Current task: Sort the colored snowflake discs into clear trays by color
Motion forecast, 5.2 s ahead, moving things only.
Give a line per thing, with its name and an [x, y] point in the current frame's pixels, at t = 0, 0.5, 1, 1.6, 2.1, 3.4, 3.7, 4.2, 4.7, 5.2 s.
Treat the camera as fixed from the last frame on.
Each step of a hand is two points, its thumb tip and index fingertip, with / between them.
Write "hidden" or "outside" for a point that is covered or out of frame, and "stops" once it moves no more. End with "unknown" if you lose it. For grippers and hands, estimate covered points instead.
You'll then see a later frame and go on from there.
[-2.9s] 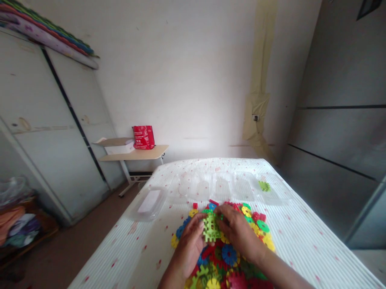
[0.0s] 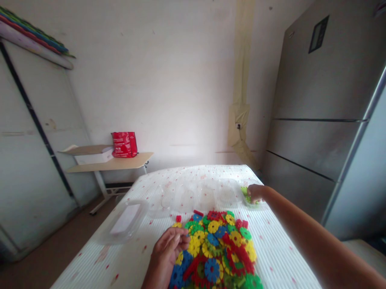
lime green toothed square piece: [246, 193] [247, 194] [247, 194] [248, 197] [248, 200] stops
lime green toothed grid piece: [248, 195] [249, 198] [250, 197] [250, 200] stops
lime green gear ring: hidden hidden hidden hidden [218, 248] [180, 226] [180, 227] [182, 229] [185, 231] [193, 233]
lime green gear ring: hidden hidden hidden hidden hidden hidden hidden [206, 243] [200, 232] [198, 231]
left hand: [180, 235]/[183, 235] [180, 235]/[183, 235] [180, 234]/[183, 235] [173, 232]/[173, 235] [183, 239]/[183, 244] [176, 234]/[176, 235] [176, 234]/[177, 236] [178, 234]/[180, 235] [181, 235]/[183, 232] [189, 239]/[188, 232]
right hand: [249, 202]/[249, 199] [243, 195]/[243, 191] [246, 198]/[248, 195] [241, 203]/[236, 205] [224, 254]/[217, 252] [212, 242]/[208, 248] [219, 240]/[214, 243] [209, 254]/[200, 235] [212, 239]/[206, 236] [206, 228]/[206, 229]

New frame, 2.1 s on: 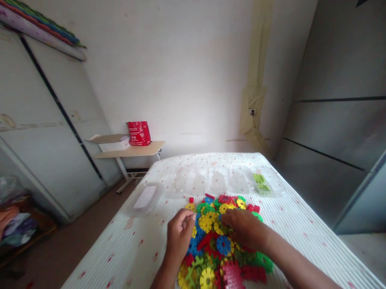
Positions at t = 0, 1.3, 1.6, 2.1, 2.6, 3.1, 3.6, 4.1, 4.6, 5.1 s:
lime green gear ring: [229, 227] [192, 206] [192, 207] [195, 208] [196, 210] [204, 212] [204, 213] [202, 213] [204, 212] [220, 199]
lime green gear ring: hidden hidden hidden [217, 222] [211, 213] [209, 212] [207, 214] [205, 214] [206, 213] [221, 199]
left hand: [196, 217]/[196, 221] [189, 212]/[190, 213] [189, 212]/[190, 214] [191, 212]/[193, 213] [194, 213]/[196, 211] [201, 217]/[200, 211] [202, 216]/[200, 211] [199, 214]/[198, 209] [202, 215]/[199, 211] [201, 214]/[197, 207]
right hand: [235, 232]/[227, 231] [223, 222]/[219, 226] [229, 220]/[225, 223] [220, 231]/[211, 215] [223, 219]/[217, 216] [218, 209]/[217, 209] [215, 209]/[215, 211] [211, 219]/[208, 201] [208, 222]/[205, 204] [228, 205]/[220, 190]

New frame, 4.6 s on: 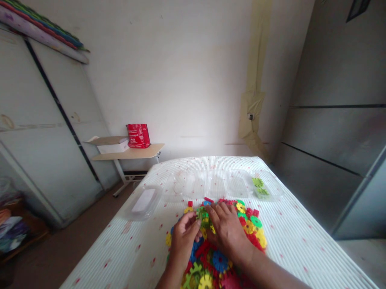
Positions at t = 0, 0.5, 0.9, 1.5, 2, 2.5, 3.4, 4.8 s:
lime green gear ring: [204, 216] [220, 202] [261, 184] stops
lime green gear ring: [206, 217] [222, 202] [263, 185] stops
red solid toothed piece: [229, 282] [229, 282] [229, 282] [229, 282] [229, 282] [229, 282] outside [229, 255]
left hand: [202, 219]/[198, 215] [201, 218]/[196, 211] [197, 216]/[195, 212] [195, 215]/[193, 212] [194, 215]/[192, 212] [199, 220]/[197, 217] [187, 215]/[187, 214] [203, 226]/[205, 224]
right hand: [208, 226]/[205, 208] [228, 209]/[220, 193] [270, 188]/[262, 179] [269, 196]/[259, 189] [264, 188]/[254, 181] [251, 260]/[233, 242] outside/[208, 268] [233, 251]/[228, 250]

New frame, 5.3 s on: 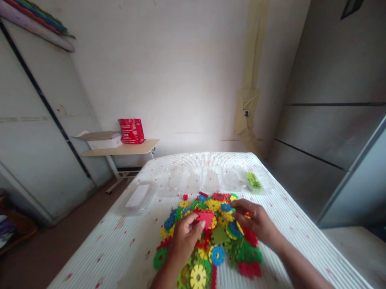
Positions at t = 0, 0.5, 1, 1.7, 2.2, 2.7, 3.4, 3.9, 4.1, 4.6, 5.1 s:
red solid toothed piece: [206, 219] [198, 213] [199, 219] [201, 218] [229, 187] [251, 173] [249, 175] stops
red toothed piece: [242, 218] [245, 215] [204, 217] [204, 218] [231, 187] [253, 173] [250, 176] stops
left hand: [203, 222]/[200, 228] [197, 214]/[195, 218] [197, 216]/[198, 217] [199, 218]/[201, 219] [193, 213]/[199, 210] [186, 210]/[191, 209] [186, 212]/[190, 211] [178, 207]/[179, 208] [178, 209]/[179, 209] [184, 210]/[186, 211] [185, 211]/[187, 211]
right hand: [235, 217]/[230, 210] [253, 224]/[242, 210] [214, 226]/[204, 209] [208, 226]/[199, 208] [235, 196]/[228, 179] [254, 177]/[251, 171] [254, 176]/[249, 172] [245, 176]/[240, 175] [237, 190]/[229, 190] [226, 199]/[219, 200] [222, 207]/[217, 206]

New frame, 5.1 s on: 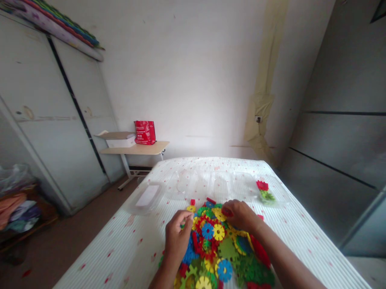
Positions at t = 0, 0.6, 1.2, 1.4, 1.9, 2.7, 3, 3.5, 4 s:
red toothed grid piece: [227, 212] [218, 221] [206, 217] [203, 217] [195, 212] [197, 213] [204, 216] stops
red gear ring: hidden hidden hidden hidden [208, 231] [210, 215] [207, 218] [206, 220] [204, 217]
left hand: [193, 216]/[195, 217] [196, 218]/[198, 219] [199, 221]/[200, 217] [197, 218]/[198, 219] [190, 213]/[190, 214] [193, 214]/[193, 213] [197, 217]/[198, 214] [201, 220]/[201, 219] [198, 215]/[197, 215]
right hand: [230, 216]/[225, 214] [225, 221]/[214, 212] [213, 211]/[214, 214] [210, 213]/[211, 216] [215, 236]/[202, 234] [219, 226]/[206, 205] [211, 224]/[202, 208] [210, 227]/[201, 207] [205, 229]/[205, 201]

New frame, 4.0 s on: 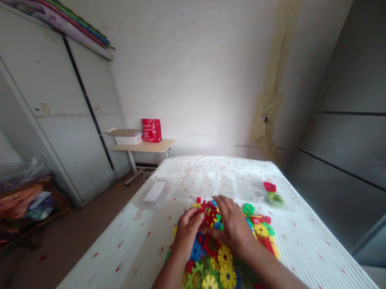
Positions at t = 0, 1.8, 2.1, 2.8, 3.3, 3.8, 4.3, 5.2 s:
red toothed grid piece: [209, 214] [273, 188] [272, 192] [274, 194] stops
red gear ring: [211, 215] [275, 189] [275, 193] [276, 195] stops
large red toothed piece: [268, 250] [268, 250] [268, 250] [268, 250] [268, 250] [264, 244] [258, 245] [256, 243]
left hand: [205, 213]/[203, 212] [202, 212]/[204, 210] [200, 212]/[202, 211] [199, 212]/[202, 211] [195, 210]/[197, 210] [196, 209]/[197, 210] [187, 206]/[186, 207] [188, 210]/[186, 211]
right hand: [212, 226]/[212, 199] [285, 196]/[271, 184] [282, 200]/[270, 191] [270, 191]/[270, 188] [279, 209]/[268, 205] [268, 257]/[260, 243] [264, 256]/[251, 241] [263, 255]/[253, 239]

